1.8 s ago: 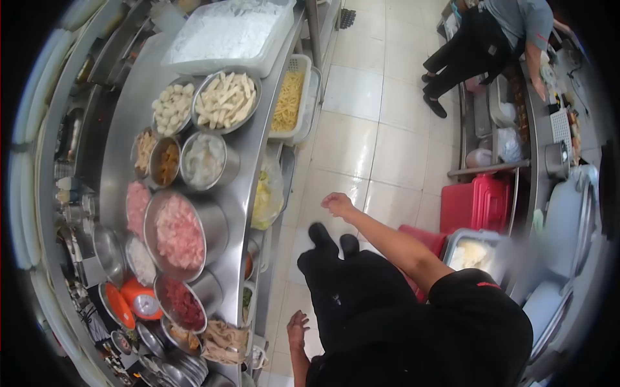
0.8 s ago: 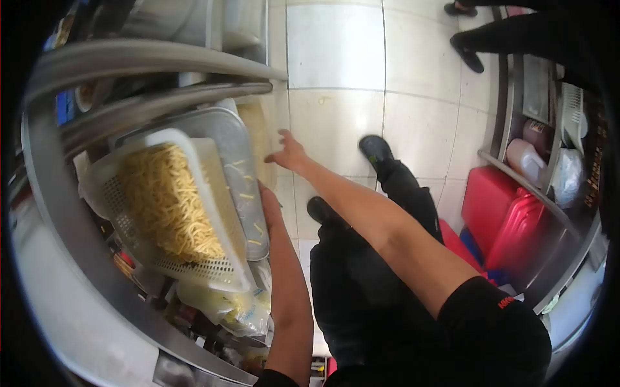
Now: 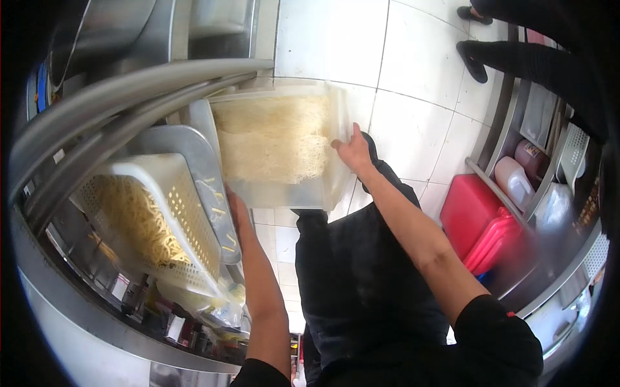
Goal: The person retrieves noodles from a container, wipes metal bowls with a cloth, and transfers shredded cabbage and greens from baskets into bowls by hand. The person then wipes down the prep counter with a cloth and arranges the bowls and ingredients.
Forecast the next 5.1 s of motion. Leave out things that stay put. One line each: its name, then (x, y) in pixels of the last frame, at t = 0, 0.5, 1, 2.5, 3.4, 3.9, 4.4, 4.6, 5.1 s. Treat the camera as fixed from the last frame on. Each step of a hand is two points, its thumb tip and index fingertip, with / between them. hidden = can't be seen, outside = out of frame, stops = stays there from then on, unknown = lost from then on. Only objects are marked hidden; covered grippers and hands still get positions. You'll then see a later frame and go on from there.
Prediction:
clear plastic noodle bin: (279, 145) (244, 170) stops
bundle of white dried noodles: (276, 158) (276, 158) (272, 171) (297, 228) (289, 256) (277, 271) (286, 270) (292, 268) (296, 243)
left hand: (224, 176)/(213, 184) (228, 180)/(214, 187) (224, 180)/(215, 181) (303, 212)/(307, 196) (326, 234)/(321, 219) (328, 256)/(323, 238) (329, 271)/(323, 253) (329, 273)/(323, 254) (348, 259)/(333, 236)
right hand: (336, 142)/(346, 124) (286, 174)/(289, 151) (285, 156)/(295, 145) (320, 200)/(299, 181) (288, 186)/(247, 160) (247, 149)/(238, 139) (296, 197)/(278, 193) (266, 162)/(254, 161) (322, 211)/(318, 193)

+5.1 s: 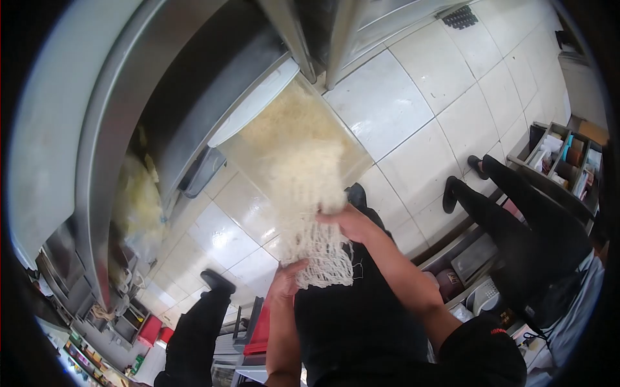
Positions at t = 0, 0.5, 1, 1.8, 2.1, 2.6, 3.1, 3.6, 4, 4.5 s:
bundle of white dried noodles: (312, 215) (358, 206) (313, 174) (332, 270) (198, 345) (102, 367) (119, 369) (113, 360) (119, 357) (124, 343)
left hand: (306, 260)/(299, 238) (256, 119)/(237, 108) (251, 93)/(226, 93) (283, 317)/(284, 310) (288, 329)/(288, 320) (181, 344)/(186, 337) (231, 365)/(238, 359) (137, 379)/(133, 369) (127, 369)/(128, 365) (131, 361)/(129, 358)
right hand: (320, 210)/(317, 198) (367, 203)/(361, 195) (317, 171)/(312, 164) (332, 298)/(328, 273) (198, 382)/(185, 362) (99, 372)/(91, 360) (116, 367)/(115, 361) (112, 358)/(110, 354) (113, 362)/(114, 357) (92, 333)/(91, 324)

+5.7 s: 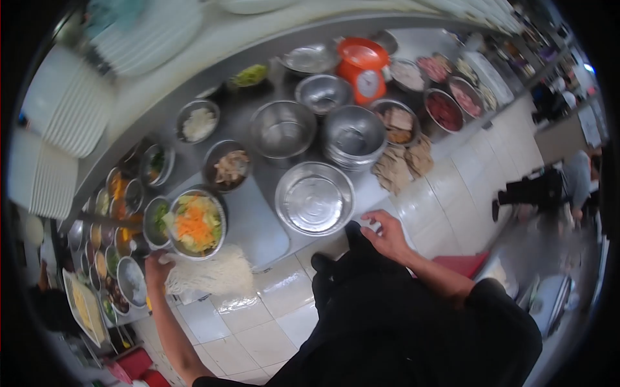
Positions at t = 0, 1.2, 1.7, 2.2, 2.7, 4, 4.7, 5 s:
deep steel bowl: (315, 198) (317, 220) (335, 216) (325, 213) (316, 207) (307, 203) stops
deep steel bowl: (283, 131) (283, 131) (283, 131) (283, 131) (283, 131) (289, 144) (290, 184) (294, 151)
beige cloth: (391, 170) (382, 181) (312, 218) (315, 211) (339, 213) (340, 147) (258, 181) (281, 181)
left hand: (172, 262)/(166, 250) (301, 247)/(302, 251) (311, 244)/(310, 237) (300, 235)/(298, 236) (284, 215)/(284, 212) (267, 185)/(271, 177) (263, 231)/(267, 225) (248, 184)/(251, 198)
right hand: (365, 228)/(365, 218) (389, 186)/(386, 171) (315, 218)/(308, 203) (313, 211)/(303, 205) (347, 217)/(338, 211) (360, 125)/(349, 113) (272, 164)/(265, 155) (315, 183)/(296, 176)

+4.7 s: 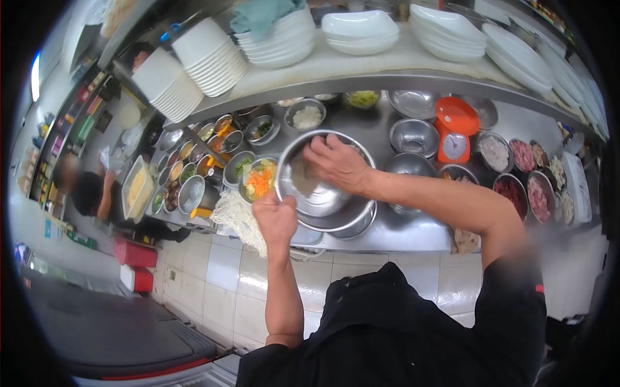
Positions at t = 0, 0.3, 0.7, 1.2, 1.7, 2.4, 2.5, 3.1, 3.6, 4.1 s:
deep steel bowl: (325, 180) (340, 160) (346, 124) (359, 137) stops
beige cloth: (310, 169) (325, 178) (464, 235) (432, 225) stops
white basket of shredded cabbage: hidden hidden hidden hidden hidden hidden hidden hidden (387, 292) (341, 316)
left hand: (288, 196)/(293, 194) (294, 162)/(291, 171) (325, 134)/(327, 135) (341, 138)/(342, 142) (310, 240)/(307, 246) (336, 329)/(333, 329) (326, 327)/(324, 328) (295, 372)/(296, 372) (319, 328)/(319, 327) (295, 305)/(309, 300)
right hand: (322, 161)/(320, 153) (343, 189)/(337, 180) (473, 244)/(466, 231) (437, 234)/(452, 226) (445, 238)/(444, 242) (436, 242)/(433, 244) (424, 247)/(421, 248) (384, 249)/(385, 247) (414, 307)/(418, 303) (379, 297)/(382, 289)

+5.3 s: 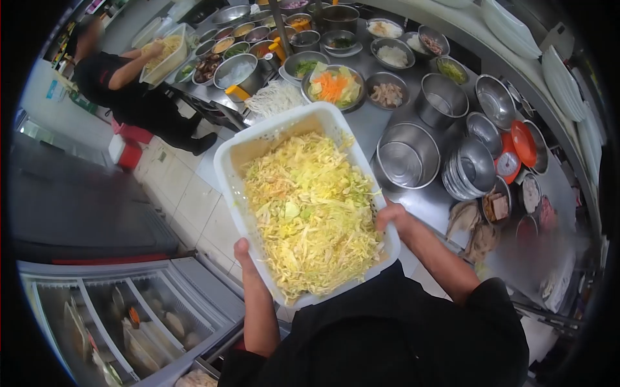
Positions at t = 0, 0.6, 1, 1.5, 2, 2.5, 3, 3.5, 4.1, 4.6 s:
deep steel bowl: (408, 156) (407, 156) (404, 169) (399, 173) stops
white basket of shredded cabbage: (306, 205) (322, 206) (298, 216) (291, 222) (285, 224) (292, 223) (296, 224) (305, 222) (303, 218) (309, 202)
handful of shredded cabbage: hidden hidden hidden hidden hidden hidden hidden (321, 251) (312, 243) (361, 151)
left hand: (238, 233)/(269, 206) (296, 254)/(294, 224) (275, 265)/(273, 234) (272, 267)/(273, 232) (267, 267)/(270, 232) (268, 264)/(273, 232) (274, 264)/(279, 233) (278, 265)/(284, 231) (279, 261)/(285, 231) (280, 245)/(281, 211)
right hand: (377, 221)/(352, 194) (411, 196)/(402, 174) (397, 205)/(391, 186) (348, 255)/(297, 246) (339, 258)/(284, 246) (340, 258)/(292, 242) (346, 261)/(298, 246) (344, 255)/(304, 240) (337, 236)/(302, 217) (368, 173)/(354, 118)

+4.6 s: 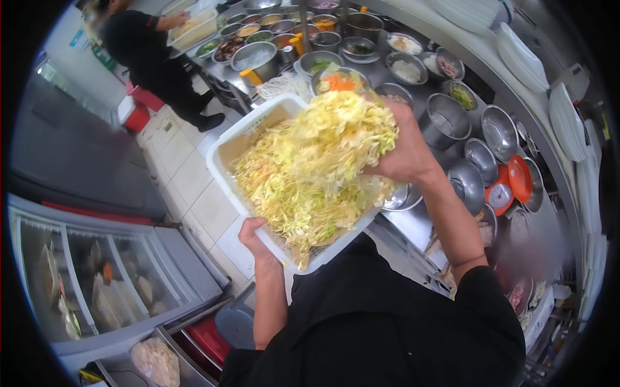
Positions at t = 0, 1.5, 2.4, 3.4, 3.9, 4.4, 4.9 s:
white basket of shredded cabbage: (295, 184) (272, 192) (274, 195) (260, 196) (279, 204) (286, 195) (285, 195)
handful of shredded cabbage: (347, 134) (381, 180) (364, 169) (364, 169) (364, 169) (364, 169) hidden
handful of shredded cabbage: hidden hidden (283, 186) (250, 185) (272, 148) (412, 117) (390, 174)
left hand: (259, 218)/(267, 188) (240, 232)/(245, 205) (241, 238)/(249, 207) (234, 235)/(240, 207) (247, 232)/(253, 204) (249, 231)/(258, 205) (254, 232)/(255, 205)
right hand: (351, 157)/(346, 105) (376, 183)/(379, 181) (310, 197)/(263, 179) (279, 177)/(258, 154) (297, 142)/(285, 110) (421, 116)/(426, 88) (401, 176)/(400, 155)

